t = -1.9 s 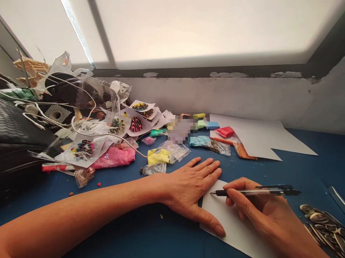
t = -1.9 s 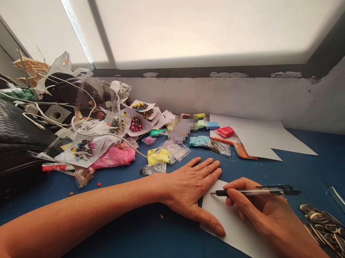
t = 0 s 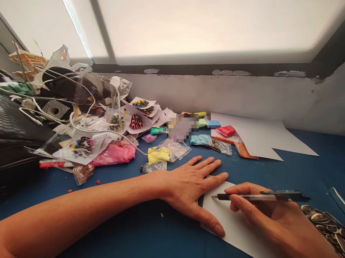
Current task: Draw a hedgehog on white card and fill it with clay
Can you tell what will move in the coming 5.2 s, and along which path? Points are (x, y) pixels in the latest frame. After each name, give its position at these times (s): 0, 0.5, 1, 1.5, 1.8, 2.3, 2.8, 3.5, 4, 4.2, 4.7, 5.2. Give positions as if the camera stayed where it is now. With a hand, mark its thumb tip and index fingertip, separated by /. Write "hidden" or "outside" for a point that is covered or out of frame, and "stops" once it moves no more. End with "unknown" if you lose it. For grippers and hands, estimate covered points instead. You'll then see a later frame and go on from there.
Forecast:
black and clear pen: (260, 197) (261, 196) (265, 197) (270, 198) (273, 198) (277, 198) (280, 199) (284, 202) (285, 202) (287, 202) (289, 201) (301, 201)
right hand: (230, 193)/(226, 201) (232, 195)/(232, 210) (234, 193)/(240, 214) (238, 193)/(244, 216) (240, 192)/(247, 216) (244, 192)/(252, 218) (247, 191)/(253, 215) (247, 193)/(253, 218) (248, 192)/(253, 218) (249, 192)/(252, 216) (249, 191)/(251, 213) (259, 192)/(264, 214)

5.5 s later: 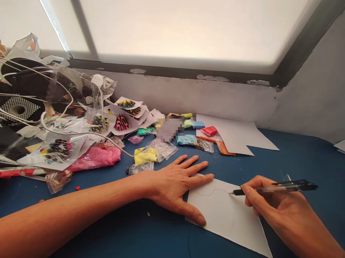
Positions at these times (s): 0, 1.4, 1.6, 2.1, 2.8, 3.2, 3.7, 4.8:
black and clear pen: (273, 189) (255, 219) (247, 214) (241, 209) (252, 209) (267, 206) (275, 200) (279, 195)
right hand: (242, 184)/(248, 205) (221, 210)/(212, 200) (218, 206)/(209, 198) (213, 202)/(206, 196) (220, 201)/(218, 211) (237, 203)/(241, 223) (249, 201)/(261, 221) (250, 191)/(254, 210)

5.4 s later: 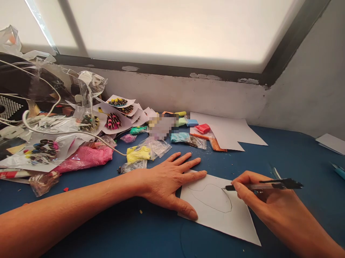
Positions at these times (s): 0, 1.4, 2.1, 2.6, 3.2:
black and clear pen: (262, 186) (266, 190) (258, 214) (251, 200) (246, 200)
white card with hedgehog drawing: (217, 204) (216, 199) (215, 199) (213, 197) (213, 197)
left hand: (197, 224)/(208, 173) (201, 219)/(208, 168) stops
right hand: (233, 181)/(236, 197) (227, 182)/(232, 202) (221, 191)/(221, 199) (219, 189)/(217, 196) (217, 190)/(215, 194)

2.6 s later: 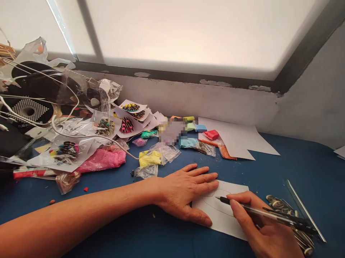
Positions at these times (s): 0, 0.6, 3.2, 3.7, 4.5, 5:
black and clear pen: (264, 214) (259, 213) hidden hidden (274, 219) (271, 218)

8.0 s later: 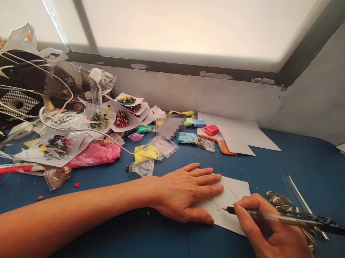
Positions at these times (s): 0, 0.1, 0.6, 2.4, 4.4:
white card with hedgehog drawing: (223, 202) (223, 202) (223, 202) (217, 194) (217, 194)

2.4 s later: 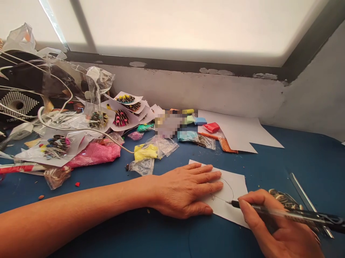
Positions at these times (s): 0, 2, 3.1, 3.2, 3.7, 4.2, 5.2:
black and clear pen: (284, 214) (285, 212) (286, 211) (286, 211) (293, 216) (285, 219) (287, 209)
left hand: (215, 217)/(226, 187) (214, 214)/(228, 192) (214, 216)/(228, 192) (214, 215)/(228, 193) (214, 217)/(225, 186) (202, 164)/(212, 164) (200, 176)/(207, 160)
right hand: (241, 201)/(240, 211) (241, 200)/(241, 212) (242, 201)/(242, 213) (241, 199)/(240, 209) (248, 198)/(243, 195) (256, 195)/(245, 181) (262, 193)/(257, 172)

